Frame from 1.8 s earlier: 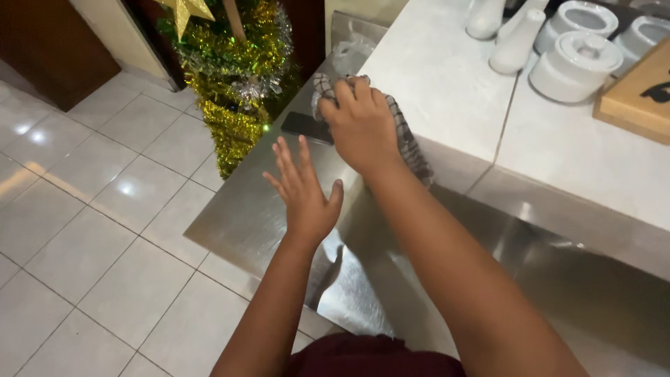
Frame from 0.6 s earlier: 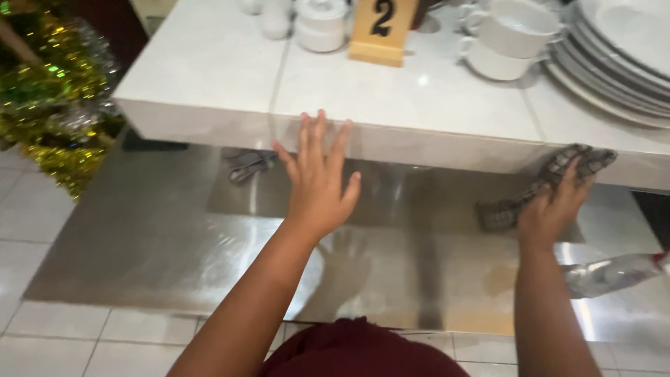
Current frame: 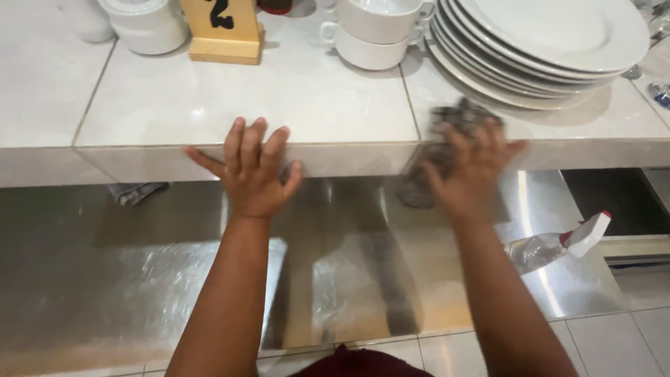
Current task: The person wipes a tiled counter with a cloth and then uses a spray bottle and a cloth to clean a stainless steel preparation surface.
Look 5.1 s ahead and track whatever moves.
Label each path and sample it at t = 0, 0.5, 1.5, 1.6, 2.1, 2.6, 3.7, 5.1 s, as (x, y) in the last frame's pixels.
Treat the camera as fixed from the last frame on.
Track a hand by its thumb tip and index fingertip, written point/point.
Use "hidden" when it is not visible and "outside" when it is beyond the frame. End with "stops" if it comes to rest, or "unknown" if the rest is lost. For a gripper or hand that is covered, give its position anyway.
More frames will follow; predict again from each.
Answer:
grey checkered cloth: (448, 147) (542, 149) (407, 144) (393, 144) (199, 130) outside (324, 166) outside
left hand: (295, 157)/(283, 133) (291, 154)/(280, 129) (291, 152)/(280, 123) (291, 153)/(282, 121) (113, 185)/(56, 127) outside (2, 173)/outside outside
right hand: (422, 167)/(448, 127) (549, 142)/(586, 129) (399, 156)/(415, 102) (385, 166)/(393, 106) (195, 183)/(155, 114) outside (315, 130)/(337, 126) outside

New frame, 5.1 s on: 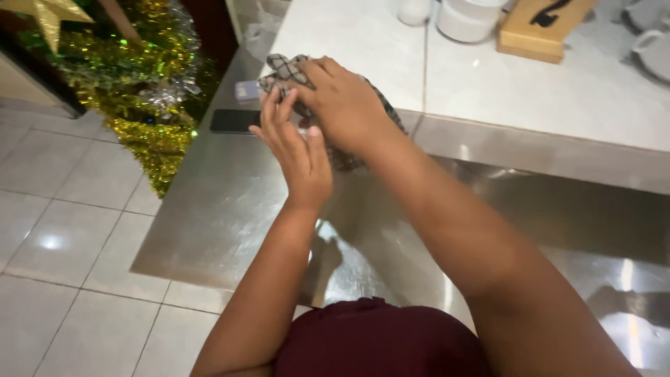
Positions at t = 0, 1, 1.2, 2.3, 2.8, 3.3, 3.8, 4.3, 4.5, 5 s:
grey checkered cloth: (325, 105) outside outside outside outside outside outside outside outside outside
clear spray bottle with white and red trigger: outside outside outside outside outside outside outside (663, 267) outside outside
left hand: (313, 127)/(293, 91) (635, 198)/(656, 147) outside outside outside outside (661, 256)/(655, 221) (607, 297)/(559, 263) (610, 335)/(571, 318) outside
right hand: (312, 118)/(289, 80) outside outside outside outside outside outside outside outside outside

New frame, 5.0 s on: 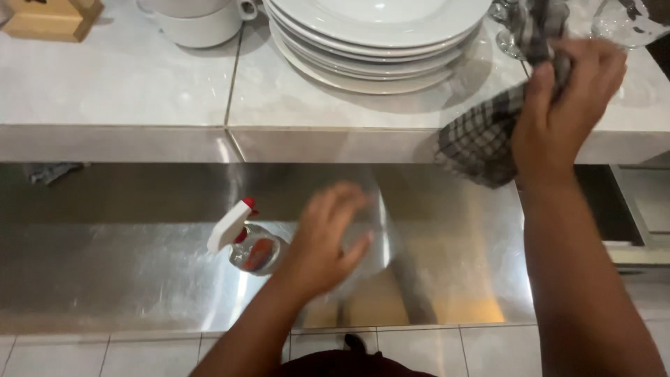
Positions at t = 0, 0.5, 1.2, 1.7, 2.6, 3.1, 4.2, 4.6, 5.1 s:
grey checkered cloth: (502, 115) (477, 136) (461, 149) (440, 132) (334, 137) (484, 149) (294, 145) (445, 154) (501, 154)
left hand: (370, 238)/(366, 197) (355, 132)/(336, 102) (352, 137)/(336, 105) (342, 137)/(334, 104) (242, 119)/(221, 88) (243, 120)/(228, 91) (239, 123)/(226, 92) (237, 126)/(230, 105) (239, 126)/(235, 107)
right hand: (537, 80)/(547, 69) (479, 130)/(486, 113) (472, 144)/(474, 132) (427, 146)/(434, 112) (324, 162)/(323, 124) (495, 156)/(498, 131) (276, 163)/(265, 89) (426, 172)/(449, 119) (508, 125)/(537, 77)

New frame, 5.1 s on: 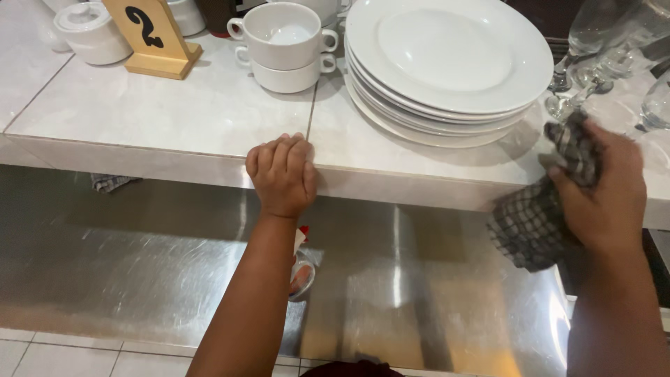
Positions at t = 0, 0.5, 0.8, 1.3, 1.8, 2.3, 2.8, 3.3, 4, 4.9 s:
grey checkered cloth: (546, 199) (495, 185) (370, 172) (404, 177) (560, 208) (391, 177) (587, 194) outside (615, 129) outside
stemmed glass with blue-labelled base: (654, 113) (654, 113) (654, 113) (654, 113) (654, 113) (654, 113) (654, 113) (644, 91) (645, 85) (649, 74)
left hand: (310, 157)/(306, 141) (310, 157)/(305, 139) (310, 157)/(305, 136) (316, 161)/(301, 136) (320, 165)/(305, 138) (316, 167)/(301, 138) (527, 201)/(540, 173) (627, 137)/(606, 117) (623, 127)/(608, 118) (624, 127)/(611, 111)
right hand: (553, 174)/(582, 134) (474, 190)/(507, 166) (353, 197)/(356, 162) (394, 196)/(397, 167) (556, 209)/(578, 177) (390, 197)/(383, 176) (580, 208)/(578, 191) outside (599, 106)/(592, 87) (668, 172)/(651, 145)

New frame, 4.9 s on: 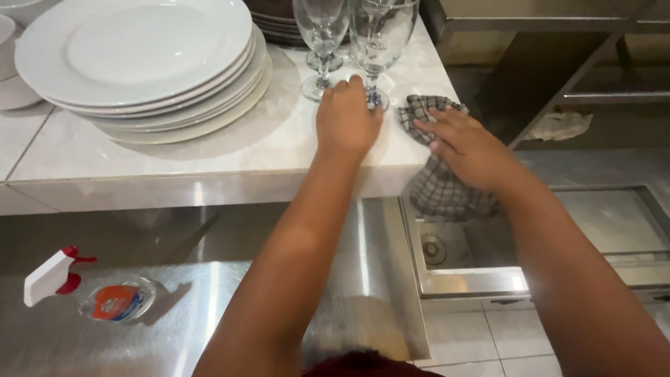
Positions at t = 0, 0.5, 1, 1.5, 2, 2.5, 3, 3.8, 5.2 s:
grey checkered cloth: (442, 155) (415, 107) (426, 131) (340, 161) (382, 159) (322, 160) (455, 164) (441, 110) (445, 164)
left hand: (378, 107)/(360, 92) (361, 105)/(358, 99) (367, 100)/(365, 84) (263, 157)/(261, 150) (261, 161)/(258, 152) (261, 165)/(256, 152) (258, 159)/(257, 152) (442, 163)/(432, 126) (324, 247)/(320, 206)
right hand: (433, 146)/(418, 121) (401, 89)/(398, 67) (412, 116)/(413, 91) (330, 167)/(319, 140) (365, 183)/(370, 155) (306, 190)/(306, 157) (458, 165)/(460, 145) (423, 106)/(409, 89) (404, 175)/(441, 148)

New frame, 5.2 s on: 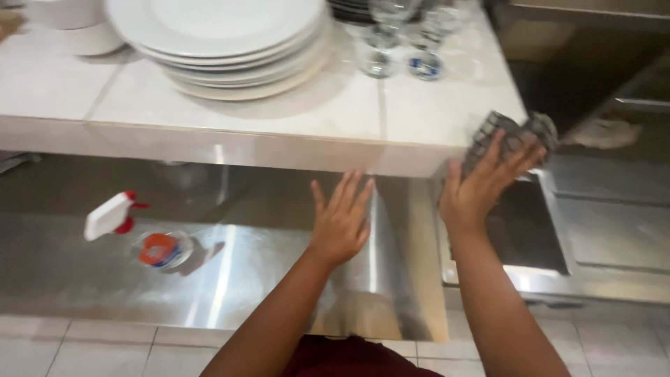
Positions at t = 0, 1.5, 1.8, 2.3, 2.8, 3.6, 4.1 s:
grey checkered cloth: (505, 149) (448, 173) (282, 141) (228, 162) (471, 176) (359, 146) (371, 139)
left hand: (367, 219)/(369, 178) (273, 282)/(257, 235) (271, 282)/(258, 234) (270, 281)/(257, 232) (263, 281)/(252, 237) (233, 145)/(226, 121) (233, 143)/(228, 119)
right hand: (458, 157)/(502, 132) (432, 166)/(474, 154) (249, 156)/(261, 121) (224, 180)/(195, 151) (457, 189)/(494, 155) (344, 146)/(355, 122) (362, 130)/(369, 113)

